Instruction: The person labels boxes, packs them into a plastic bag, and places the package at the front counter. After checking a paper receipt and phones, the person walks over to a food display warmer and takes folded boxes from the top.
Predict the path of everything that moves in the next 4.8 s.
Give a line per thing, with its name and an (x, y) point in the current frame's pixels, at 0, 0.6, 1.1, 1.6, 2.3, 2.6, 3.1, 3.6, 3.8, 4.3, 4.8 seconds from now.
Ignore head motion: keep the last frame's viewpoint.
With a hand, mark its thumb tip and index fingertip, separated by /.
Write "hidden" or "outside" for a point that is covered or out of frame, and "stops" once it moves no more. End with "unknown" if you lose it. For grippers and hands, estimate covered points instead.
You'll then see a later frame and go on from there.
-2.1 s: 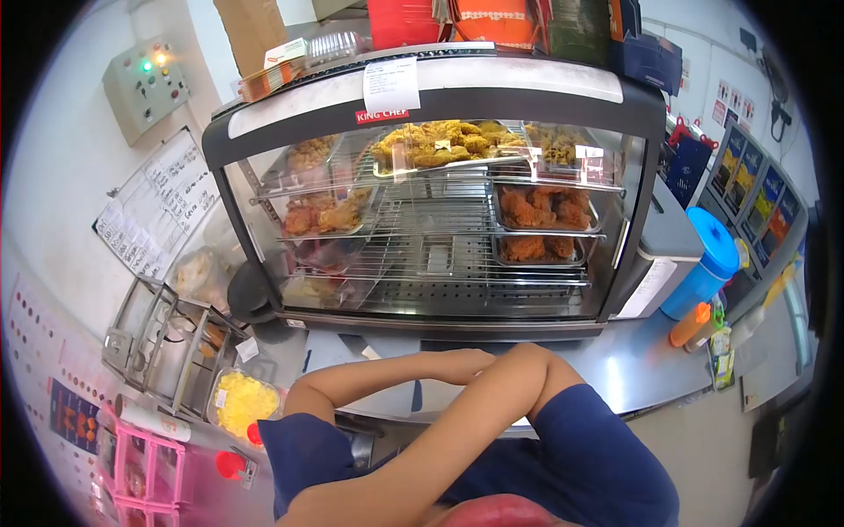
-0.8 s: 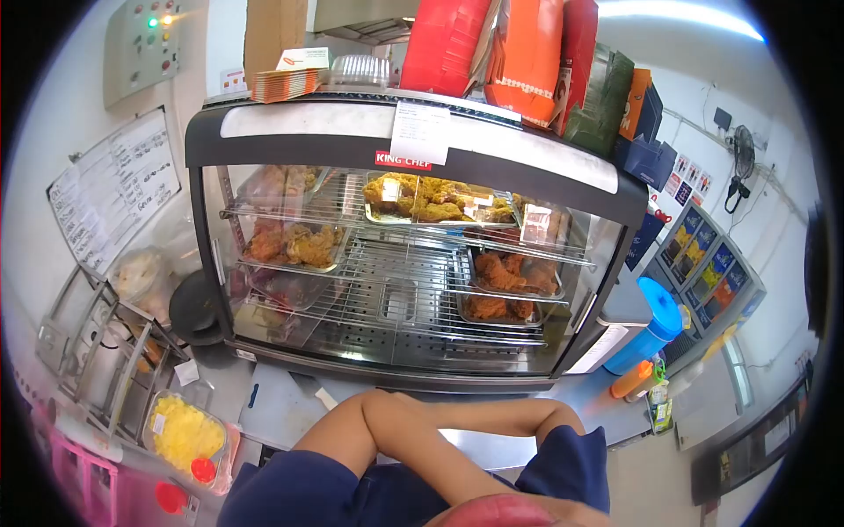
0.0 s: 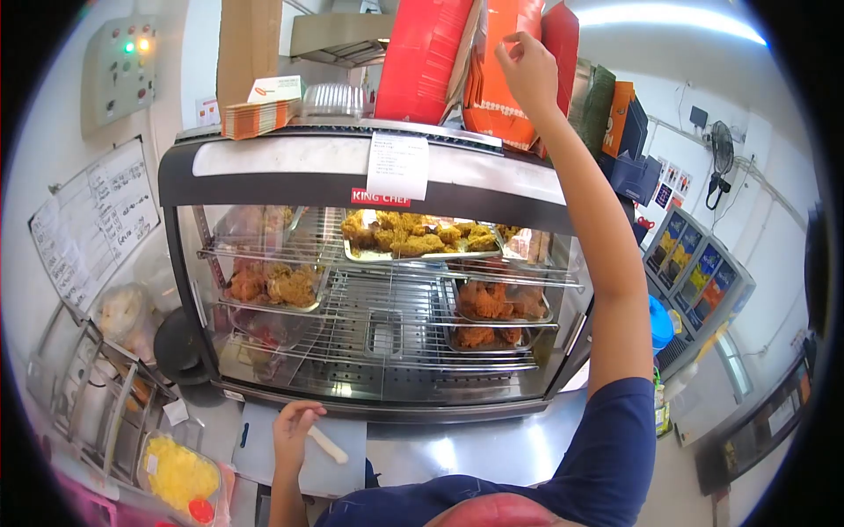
stack of nested orange takeout boxes: (505, 72) (508, 69) (524, 59) (557, 51) (572, 52) (564, 46) (569, 46) (556, 53) (553, 54) (568, 51) (587, 39)
left hand: (314, 412)/(319, 406) (337, 335)/(342, 330) (509, 99)/(499, 74) outside outside outside outside outside outside outside (532, 2)/outside
right hand: (495, 47)/(508, 42) (479, 24)/(488, 33) (493, 32)/(497, 38) (506, 44)/(508, 50) outside outside unknown

